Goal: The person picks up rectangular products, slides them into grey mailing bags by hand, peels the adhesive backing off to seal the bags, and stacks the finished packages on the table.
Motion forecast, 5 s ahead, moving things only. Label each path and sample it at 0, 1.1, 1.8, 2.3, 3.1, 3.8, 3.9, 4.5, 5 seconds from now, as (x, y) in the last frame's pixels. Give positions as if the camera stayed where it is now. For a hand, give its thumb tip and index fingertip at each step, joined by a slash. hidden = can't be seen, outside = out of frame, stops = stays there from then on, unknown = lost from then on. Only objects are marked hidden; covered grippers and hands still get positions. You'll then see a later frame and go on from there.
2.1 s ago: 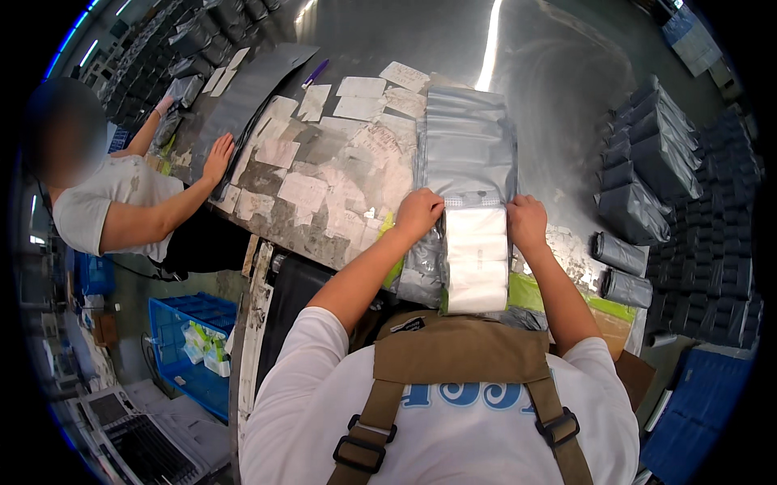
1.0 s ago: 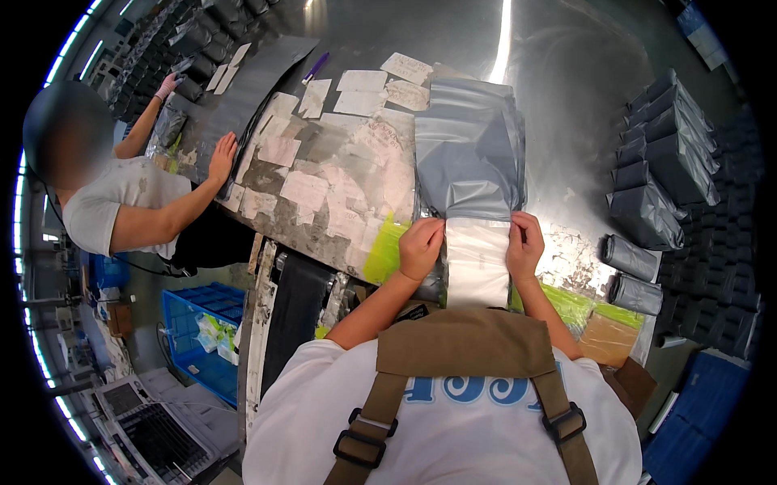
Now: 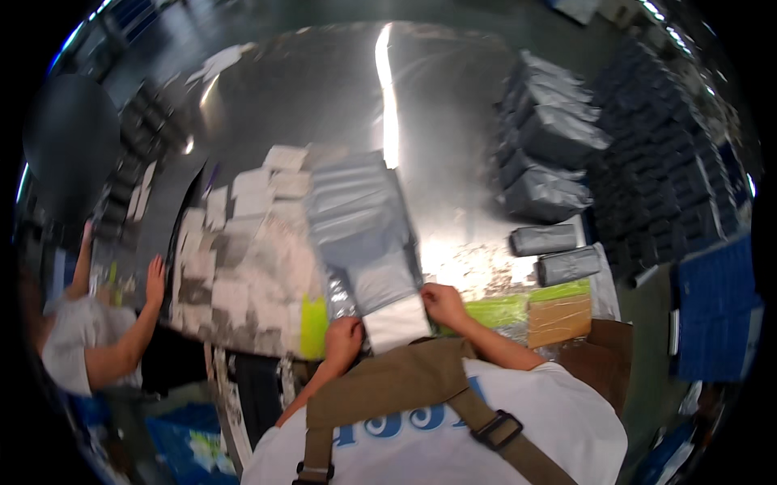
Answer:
grey mailing bag: (368, 249) (372, 241) (369, 241) (362, 238) (360, 230) (511, 155) (555, 159) stops
left hand: (357, 328)/(356, 324) (354, 298)/(359, 307) (341, 307)/(346, 309) (337, 313)/(351, 302) (335, 261)/(333, 262) (373, 253)/(361, 225) (366, 265)/(355, 240) (361, 278)/(348, 258) (348, 310)/(324, 294)
right hand: (422, 299)/(420, 298) (365, 319)/(362, 314) (549, 332)/(552, 321) (427, 291)/(416, 288) (398, 245)/(408, 244) (535, 195)/(549, 139) (571, 187)/(575, 140) (488, 228)/(489, 209) (402, 301)/(394, 278)

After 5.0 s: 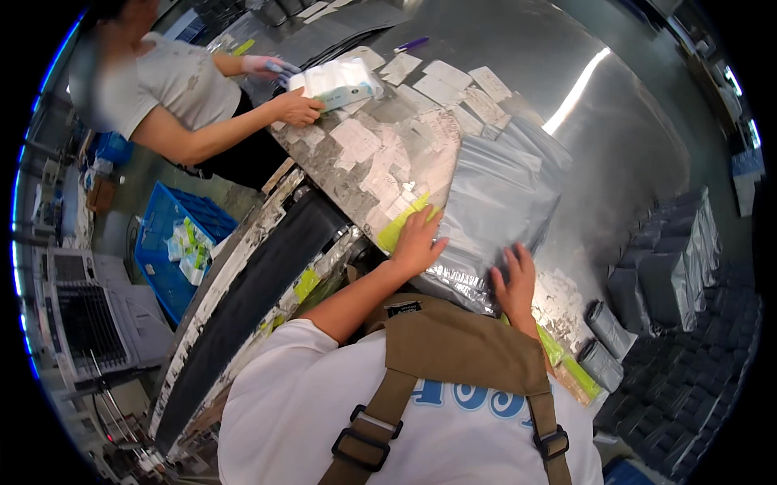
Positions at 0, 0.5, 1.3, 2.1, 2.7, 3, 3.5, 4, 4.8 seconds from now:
left hand: (449, 241)/(444, 212) (473, 230)/(468, 199) (387, 271)/(388, 260) (397, 269)/(399, 265) (390, 275)/(392, 270) (399, 273)/(401, 269) (394, 275)/(396, 273) (273, 279)/(271, 265) (253, 254)/(255, 253)
right hand: (494, 276)/(507, 253) (518, 269)/(538, 253) (500, 219)/(518, 199) (548, 215)/(562, 199) (475, 235)/(479, 214) (478, 234)/(483, 214) (478, 231)/(482, 209) (488, 234)/(493, 208) (459, 249)/(455, 240)

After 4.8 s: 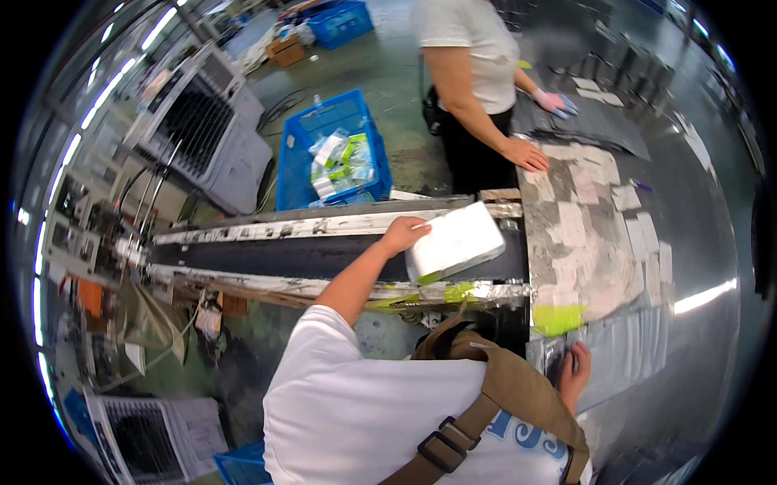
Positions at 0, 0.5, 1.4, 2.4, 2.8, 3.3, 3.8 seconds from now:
white tissue pack: (455, 241) (653, 348) (580, 399) (569, 396) (569, 396) (569, 396) hidden
grey mailing bag: hidden hidden (618, 352) (619, 344) (613, 362) (609, 356) (608, 368)
left hand: (427, 227)/(424, 227) (585, 331)/(592, 316) (584, 352)/(587, 351) (579, 358)/(586, 357) (568, 360)/(575, 359) (552, 351)/(551, 350) (561, 356)/(561, 350)
right hand: (570, 355)/(573, 346) (600, 366)/(609, 360) (535, 419)/(548, 418) (590, 406)/(595, 406) (576, 413)/(580, 412) (559, 407)/(559, 408) (571, 419)/(570, 420)

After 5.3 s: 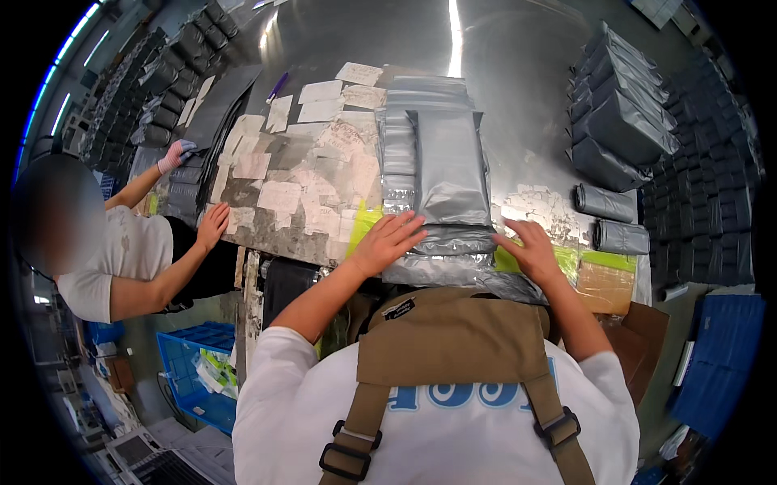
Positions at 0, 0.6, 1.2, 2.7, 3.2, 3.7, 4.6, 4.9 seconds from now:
grey mailing bag: (450, 176) (450, 168) (457, 164) (615, 162) stops
left hand: (405, 242)/(422, 230) (411, 186)/(406, 207) (427, 188)/(420, 167) (445, 234)/(444, 211) (452, 236)/(451, 214) (425, 237)/(423, 222) (412, 263)/(411, 257) (369, 327)/(366, 318)
right hand: (522, 249)/(508, 237) (494, 192)/(490, 206) (495, 169)/(489, 153) (622, 140)/(627, 121) (617, 102)/(618, 85) (597, 117)/(616, 100) (447, 207)/(437, 188) (437, 199)/(444, 184)

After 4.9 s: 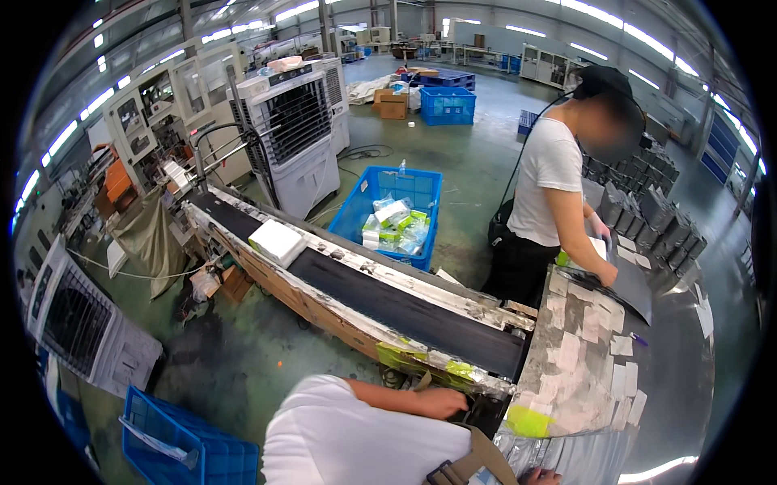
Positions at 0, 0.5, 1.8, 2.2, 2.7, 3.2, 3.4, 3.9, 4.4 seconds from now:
white tissue pack: (277, 242) (277, 242) (476, 333) (582, 390) outside (523, 479) stops
left hand: (456, 412)/(463, 411) (409, 417)/(417, 416) (448, 320)/(447, 315) (533, 375)/(538, 367) (511, 472)/(528, 471) (533, 451)/(535, 453) (537, 452)/(539, 452) (538, 453)/(543, 453) (526, 446)/(533, 444)
right hand: (535, 471)/(543, 476) (547, 470)/(549, 480) (532, 483)/(541, 478) (532, 443)/(562, 444) outside outside outside outside outside

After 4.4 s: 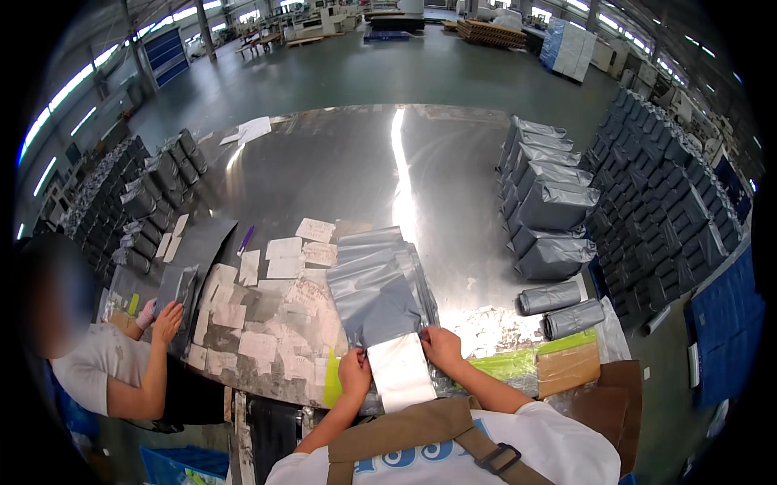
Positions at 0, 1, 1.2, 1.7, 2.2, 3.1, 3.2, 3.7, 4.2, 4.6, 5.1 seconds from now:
grey mailing bag: (375, 298) (386, 298) (386, 302) (387, 308) (385, 308) (385, 310) (384, 309) (377, 300) (380, 296) (481, 258) (564, 230)
left hand: (368, 361)/(364, 354) (378, 366)/(367, 367) (371, 356)/(369, 364) (361, 356)/(367, 361) (357, 365)/(363, 371) (360, 366)/(368, 353) (361, 362)/(367, 350) (346, 325)/(349, 337) (358, 323)/(353, 310) (426, 327)/(422, 298) (332, 343)/(319, 326)
right hand: (424, 341)/(426, 335) (395, 359)/(395, 348) (383, 372)/(379, 361) (396, 386)/(398, 381) (531, 384)/(534, 382) (445, 350)/(441, 345) (443, 349)/(440, 345) (426, 304)/(425, 313) (404, 294)/(412, 284) (501, 282)/(501, 244) (579, 233)/(578, 195)

